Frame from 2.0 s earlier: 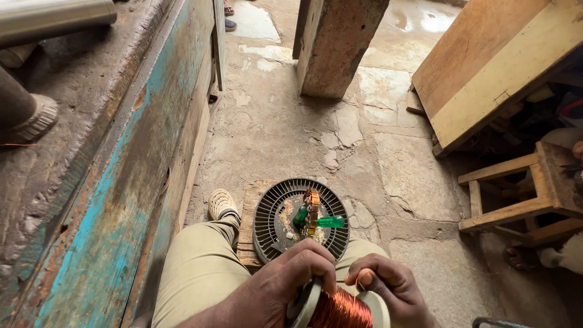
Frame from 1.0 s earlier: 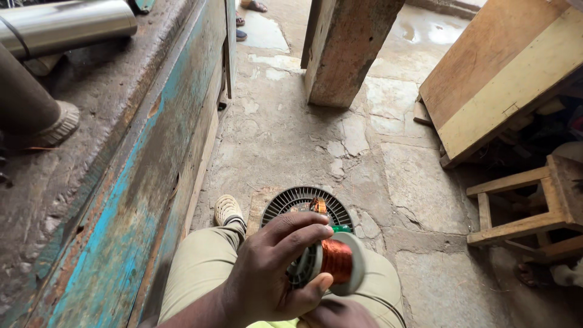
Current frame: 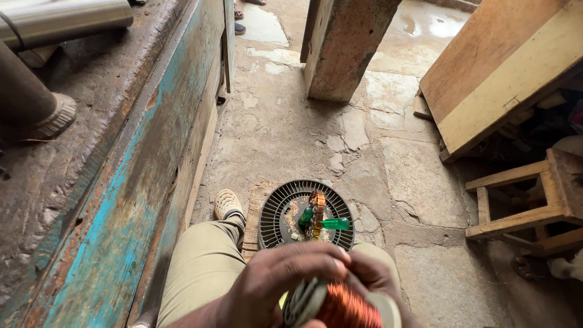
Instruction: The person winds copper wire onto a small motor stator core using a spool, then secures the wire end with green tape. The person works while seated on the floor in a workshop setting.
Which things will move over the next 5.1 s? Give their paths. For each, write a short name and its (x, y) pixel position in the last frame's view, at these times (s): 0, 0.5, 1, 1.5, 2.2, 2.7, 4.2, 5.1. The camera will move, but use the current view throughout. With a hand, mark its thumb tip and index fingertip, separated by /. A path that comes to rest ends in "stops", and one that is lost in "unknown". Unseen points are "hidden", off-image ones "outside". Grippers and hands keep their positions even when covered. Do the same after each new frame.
spool of copper wire: (341, 308) (324, 276) (339, 310) (332, 321) (330, 275) (320, 316) (303, 293) (302, 292)
left hand: (330, 323)/(334, 266) (323, 300)/(323, 248) (318, 316)/(327, 264) outside/(335, 293) (312, 280)/(313, 240) outside/(326, 291) (305, 316)/(314, 280) (304, 311)/(312, 286)
right hand: (337, 278)/(336, 278) (332, 311)/(334, 295) (332, 276)/(325, 272) (353, 280)/(348, 276) (311, 285)/(307, 261) (353, 286)/(350, 281) (324, 294)/(317, 289) (336, 295)/(332, 303)

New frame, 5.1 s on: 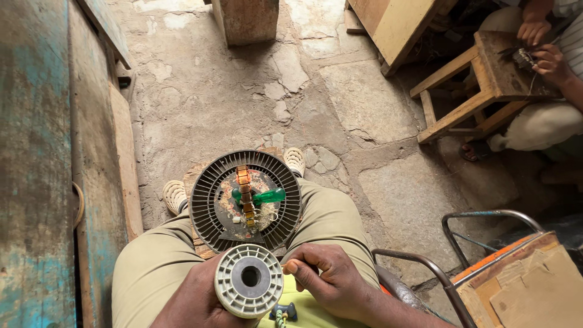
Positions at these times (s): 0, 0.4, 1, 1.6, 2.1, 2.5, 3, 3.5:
spool of copper wire: (250, 281) (233, 273) (185, 237) (228, 277) (236, 285) (244, 274) (273, 227) (273, 217)
left hand: (256, 300)/(260, 269) (248, 299)/(244, 266) (206, 247)/(196, 219) (228, 266)/(244, 242) (233, 274)/(258, 249) (234, 263)/(263, 244) (274, 247)/(282, 231) (276, 256)/(268, 208)
right hand: (290, 267)/(290, 273) (350, 217)/(339, 224) (355, 199)/(349, 202) (298, 264)/(281, 236) (279, 267)/(272, 263) (310, 233)/(303, 236) (326, 175)/(325, 174) (324, 150)/(323, 148)

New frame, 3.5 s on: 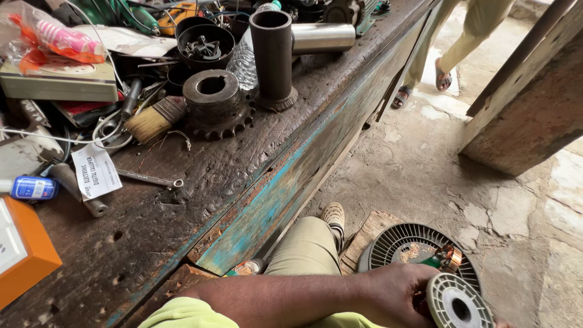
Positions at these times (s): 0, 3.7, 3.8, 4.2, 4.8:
copper-wound motor stator core: (448, 260) (448, 260) (448, 260) (448, 260) (448, 276)
right hand: (503, 302)/(501, 300) outside outside outside outside

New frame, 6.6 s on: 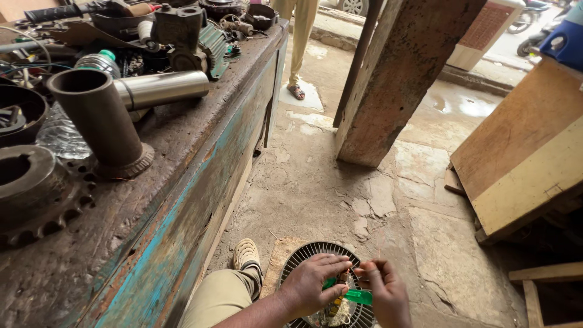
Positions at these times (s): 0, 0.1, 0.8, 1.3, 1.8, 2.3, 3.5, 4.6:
left hand: (347, 292)/(349, 264) (347, 293)/(349, 264) (346, 296)/(350, 270) (346, 298)/(345, 269) (347, 295)/(344, 262) (344, 297)/(349, 268) (342, 301)/(336, 258) (341, 297)/(346, 266)
right hand: (368, 266)/(363, 267) (373, 259)/(367, 261) (356, 253)/(352, 256) (343, 253)/(341, 252) (377, 251)/(370, 251) (401, 258)/(394, 255) (341, 263)/(338, 260) (339, 284)/(343, 283)

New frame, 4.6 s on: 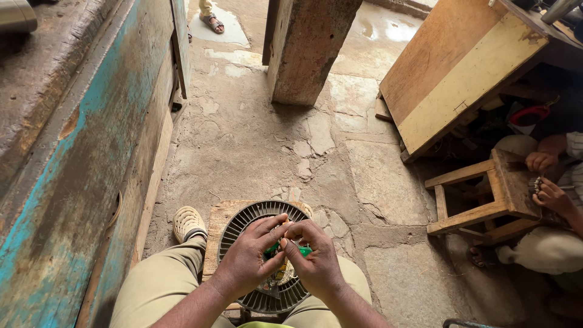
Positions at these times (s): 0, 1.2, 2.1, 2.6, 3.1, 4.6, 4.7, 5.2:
copper-wound motor stator core: (281, 255) (281, 256) (285, 246) stops
loose strand of copper wire: hidden hidden (306, 217) (293, 204) (300, 217) (290, 223) (297, 222) (300, 214)
left hand: (287, 253)/(289, 221) (288, 255)/(284, 212) (292, 272)/(284, 212) (292, 271)/(286, 217) (293, 269)/(288, 219) (295, 267)/(285, 205) stops
right hand: (282, 242)/(287, 239) (284, 237)/(285, 238) (314, 217)/(308, 217) (298, 199)/(295, 201) (318, 210)/(311, 210) (292, 232)/(290, 229) (296, 229)/(293, 225) (311, 211)/(308, 210)

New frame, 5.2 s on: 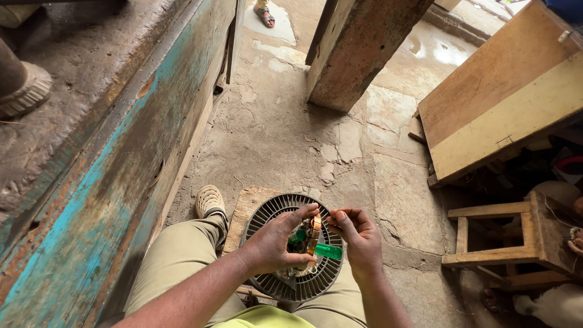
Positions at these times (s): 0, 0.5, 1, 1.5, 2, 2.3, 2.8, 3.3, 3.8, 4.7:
loose strand of copper wire: (331, 215) (330, 216) (383, 220) (519, 254) outside outside (525, 146) hidden hidden hidden
left hand: (317, 265)/(318, 202) (315, 266)/(317, 209) (314, 266)/(319, 216) (311, 267)/(319, 217) (307, 262)/(320, 211) (306, 259)/(317, 210) (304, 260)/(315, 209) (312, 261)/(319, 210) (316, 263)/(320, 210) (317, 261)/(314, 201)
right hand: (343, 214)/(338, 213) (342, 219)/(337, 215) (404, 221)/(399, 219) (565, 257)/(555, 257) outside outside (517, 154)/(518, 154) (355, 123)/(382, 96) (327, 227)/(325, 220) (319, 212)/(320, 211)

